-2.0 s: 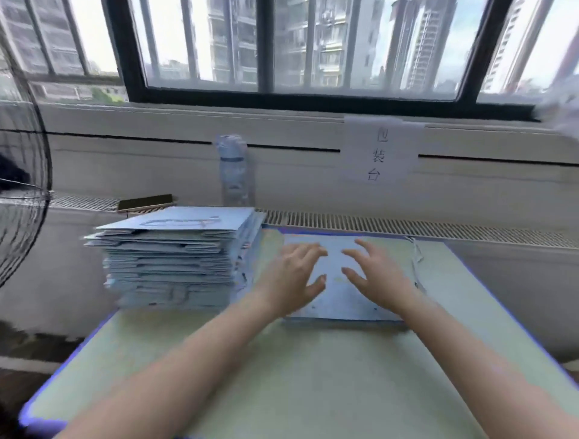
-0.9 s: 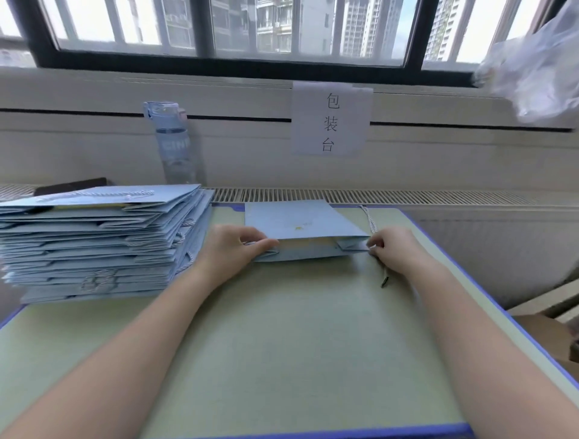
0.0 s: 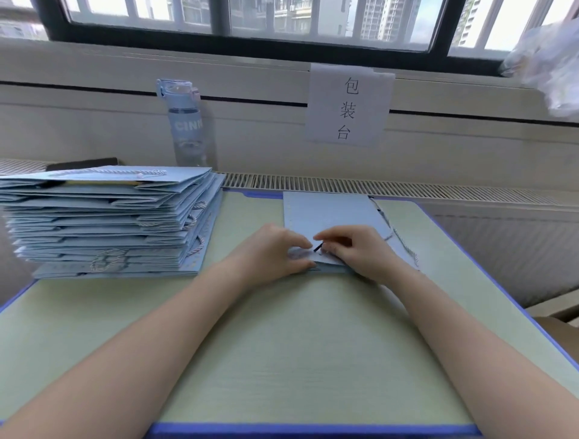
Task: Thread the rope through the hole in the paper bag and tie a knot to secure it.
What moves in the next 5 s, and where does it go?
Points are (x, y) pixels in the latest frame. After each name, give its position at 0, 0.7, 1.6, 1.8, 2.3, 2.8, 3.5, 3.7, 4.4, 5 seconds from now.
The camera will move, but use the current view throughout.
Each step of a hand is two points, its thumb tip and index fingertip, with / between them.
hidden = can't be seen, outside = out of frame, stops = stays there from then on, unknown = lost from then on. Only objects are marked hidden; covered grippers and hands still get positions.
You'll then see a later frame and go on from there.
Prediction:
light blue paper bag: (339, 224) (338, 225) (326, 230) (323, 226) (332, 220) (321, 221) (321, 223) (321, 225) (313, 234) (313, 234)
white rope with black tips: (389, 237) (386, 238) (333, 236) (311, 240) (309, 243) (312, 243) (333, 230) (343, 221) (334, 239) (292, 215)
left hand: (312, 262)/(311, 247) (312, 253)/(306, 248) (309, 236)/(314, 227) (301, 224)/(300, 221) (308, 226)/(303, 224) (303, 232)/(303, 224) (301, 235)/(299, 233) (290, 227)/(286, 225) (309, 229)/(311, 213) (277, 209)/(285, 206)
right hand: (325, 246)/(314, 241) (320, 246)/(307, 245) (328, 220)/(333, 218) (331, 219)/(322, 212) (313, 241)/(308, 242) (315, 243)/(307, 235) (344, 227)/(335, 223) (364, 218)/(359, 214) (341, 210)/(337, 201) (336, 232)/(328, 231)

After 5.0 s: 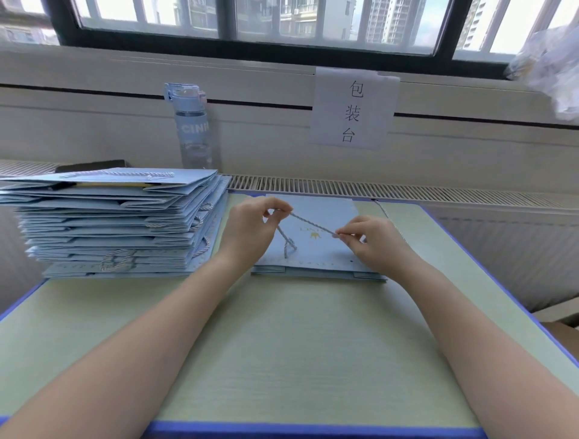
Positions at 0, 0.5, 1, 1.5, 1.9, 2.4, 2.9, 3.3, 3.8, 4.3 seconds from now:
light blue paper bag: (315, 237) (315, 237) (314, 232) (307, 220) (300, 209) (295, 217) (307, 210) (297, 215) (301, 226) (311, 229)
white rope with black tips: (297, 217) (316, 235) (328, 250) (332, 235) (328, 224) (320, 229) (323, 229) (318, 231) (327, 220) (323, 221)
left hand: (282, 211)/(290, 209) (306, 229)/(314, 226) (328, 260)/(326, 255) (306, 222)/(301, 225) (325, 226)/(319, 223) (314, 233)/(319, 232) (311, 222)/(307, 210) (311, 225)/(313, 223) (322, 240)/(314, 244) (320, 253)/(325, 244)
right hand: (341, 234)/(333, 233) (343, 239)/(346, 242) (341, 254)/(348, 259) (338, 233)/(332, 232) (337, 218)/(330, 221) (330, 221)/(323, 223) (339, 216)/(331, 216) (328, 227)/(319, 225) (349, 219)/(332, 211) (350, 217)/(336, 210)

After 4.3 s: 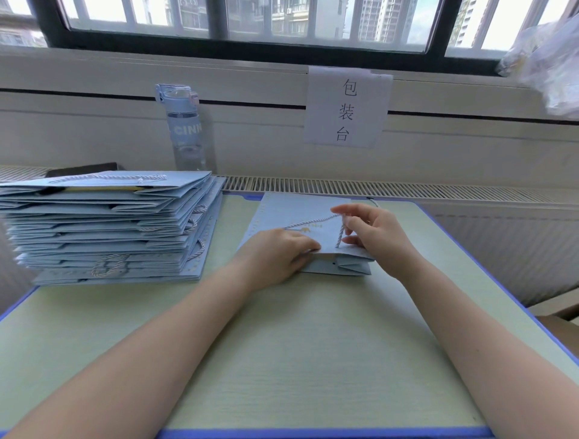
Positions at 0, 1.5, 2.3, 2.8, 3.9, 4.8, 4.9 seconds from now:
light blue paper bag: (306, 230) (331, 185) (307, 226) (316, 232) (319, 236) stops
white rope with black tips: (318, 221) (338, 202) hidden hidden hidden hidden hidden
white rope with black tips: (374, 203) (374, 203) (374, 203) (392, 220) (345, 225) (319, 223) (325, 215)
left hand: (315, 254)/(320, 245) (317, 236)/(329, 229) (315, 257)/(315, 245) (309, 268)/(316, 257) (307, 239)/(310, 230) (309, 230)/(310, 239) (294, 217)/(300, 228)
right hand: (346, 217)/(331, 210) (370, 192)/(377, 167) (311, 259)/(311, 249) (401, 245)/(398, 233) (351, 219)/(346, 203) (344, 220)/(332, 216) (371, 215)/(358, 211)

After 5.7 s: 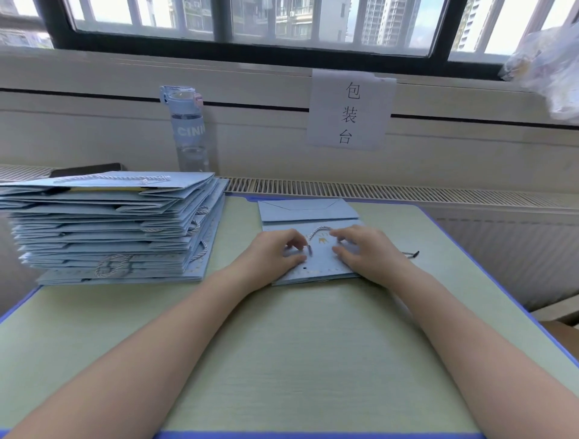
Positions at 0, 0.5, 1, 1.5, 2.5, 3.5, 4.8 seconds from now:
white rope with black tips: (333, 232) (382, 253) (377, 245) (373, 246) (392, 248) (379, 243) (352, 235)
left hand: (302, 253)/(304, 244) (311, 270)/(310, 257) (303, 273)/(304, 258) (303, 275)/(303, 261) (301, 243)/(286, 242) (304, 252)/(290, 247) (295, 259)/(282, 251)
right hand: (334, 244)/(330, 228) (328, 253)/(322, 256) (312, 256)/(303, 259) (311, 252)/(303, 257) (317, 250)/(311, 242) (320, 245)/(306, 238) (382, 217)/(377, 215)

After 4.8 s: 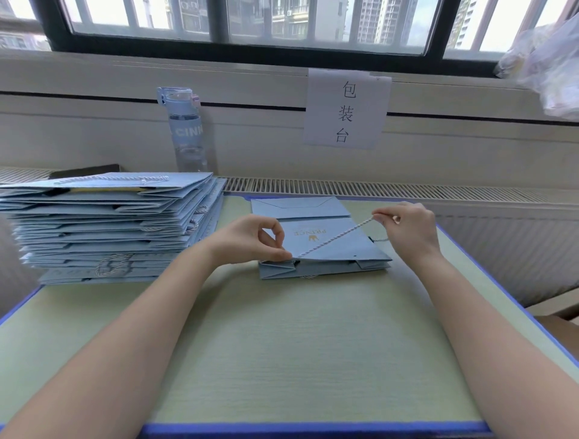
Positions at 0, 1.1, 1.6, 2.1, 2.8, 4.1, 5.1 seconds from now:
light blue paper bag: (312, 235) (299, 235) (299, 235) (299, 235) (298, 233) (291, 220) (300, 222)
white rope with black tips: (348, 232) (283, 205) (271, 211) (300, 233) (310, 246) (319, 230) (315, 223)
left hand: (292, 256)/(280, 248) (265, 197)/(270, 197) (251, 191)/(255, 191) (276, 222)/(287, 220) (320, 255)/(316, 252) (314, 234)/(315, 244) (306, 225)/(304, 228)
right hand: (378, 214)/(373, 213) (337, 228)/(331, 222) (323, 255)/(315, 253) (332, 240)/(340, 245) (326, 251)/(329, 256) (326, 223)/(323, 226) (330, 222)/(324, 225)

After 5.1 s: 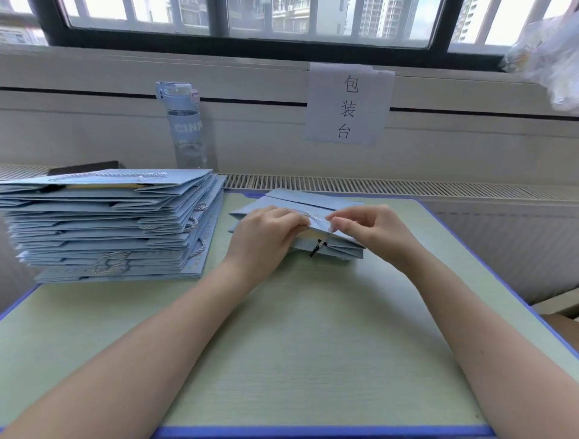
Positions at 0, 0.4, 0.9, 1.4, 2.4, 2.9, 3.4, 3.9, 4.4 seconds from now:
light blue paper bag: (301, 220) (306, 225) (315, 230) (307, 231) (310, 201) (283, 145) (350, 164) (317, 195) (316, 193)
white rope with black tips: hidden hidden hidden hidden (307, 238) (322, 196) (396, 196) (319, 237) (315, 232)
white rope with black tips: (317, 221) (307, 218) (327, 223) (317, 226) (311, 198) (288, 109) (342, 148) (356, 176) (322, 190)
left hand: (307, 222)/(305, 226) (306, 229)/(307, 235) (314, 242)/(317, 247) (323, 276)/(324, 254) (276, 204)/(270, 201) (260, 186)/(251, 183) (331, 247)/(338, 214) (295, 199)/(303, 189) (282, 195)/(279, 192)
right hand: (332, 220)/(326, 222) (335, 232)/(335, 240) (350, 215)/(349, 224) (341, 221)/(344, 228) (355, 212)/(351, 198) (384, 192)/(376, 176) (330, 202)/(335, 176) (353, 201)/(330, 188) (367, 200)/(357, 178)

